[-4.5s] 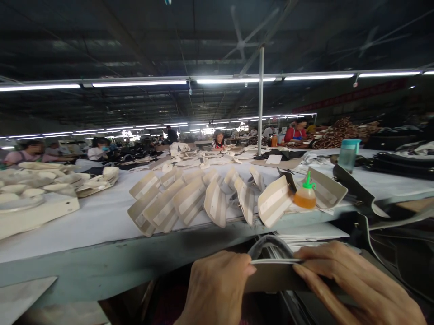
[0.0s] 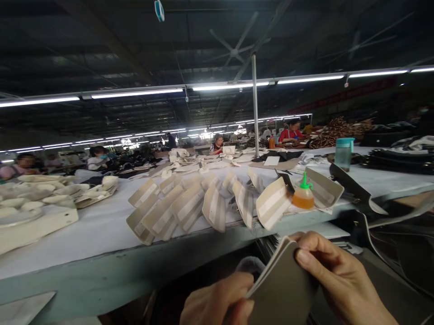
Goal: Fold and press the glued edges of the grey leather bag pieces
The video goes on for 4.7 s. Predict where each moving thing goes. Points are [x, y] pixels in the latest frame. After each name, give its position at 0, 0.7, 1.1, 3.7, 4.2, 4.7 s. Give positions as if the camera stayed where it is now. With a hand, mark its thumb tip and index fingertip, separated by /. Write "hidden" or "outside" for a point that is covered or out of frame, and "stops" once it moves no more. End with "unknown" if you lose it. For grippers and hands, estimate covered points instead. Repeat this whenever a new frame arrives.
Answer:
grey leather bag piece: [285, 289] [284, 290] [284, 293] [299, 321] [300, 318] [285, 313]
right hand: [293, 246]/[301, 266] [292, 253]/[296, 262] [295, 260]/[300, 267] [284, 288]/[298, 315] [286, 277]/[298, 269] [276, 295]/[265, 293]

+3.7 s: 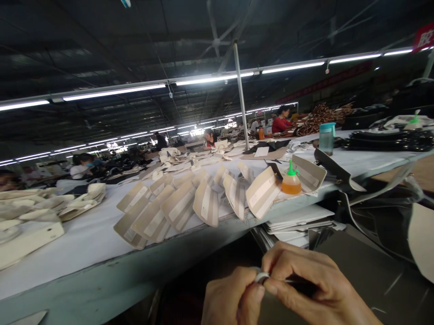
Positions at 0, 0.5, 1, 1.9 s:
grey leather bag piece: [279, 305] [282, 301] [267, 299] [266, 279]
right hand: [265, 276]/[279, 300] [269, 264]/[280, 255] [259, 283]/[249, 283] [260, 244]/[263, 250]

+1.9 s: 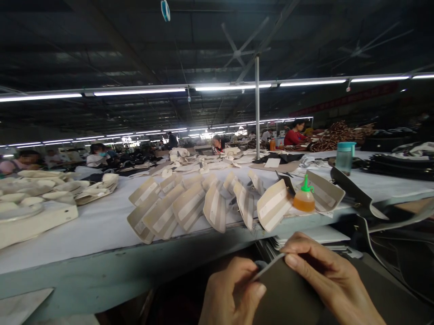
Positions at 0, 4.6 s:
grey leather bag piece: [285, 294] outside
left hand: [260, 284]/[264, 278] [310, 315]/[300, 292]
right hand: [280, 257]/[283, 264] [332, 239]/[323, 234]

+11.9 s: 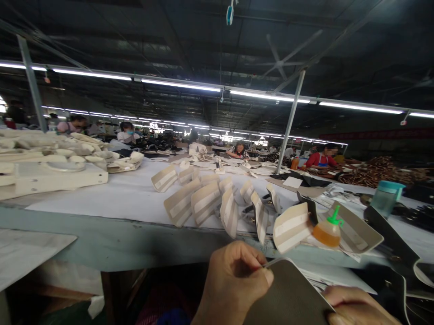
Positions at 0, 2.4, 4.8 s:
grey leather bag piece: [290, 298] outside outside
left hand: [266, 275]/[261, 278] [294, 296]/[298, 313] unknown

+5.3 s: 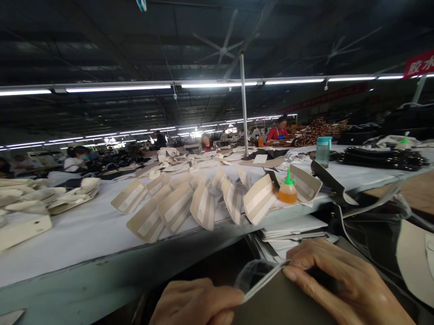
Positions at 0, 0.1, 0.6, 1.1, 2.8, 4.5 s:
grey leather bag piece: [279, 303] [279, 304] [265, 301] [268, 301] [263, 272] [279, 284]
right hand: [285, 265]/[292, 276] [285, 264]/[293, 278] [285, 259]/[292, 274] [282, 261]/[289, 275] [283, 238]/[276, 205] [283, 238]/[289, 247]

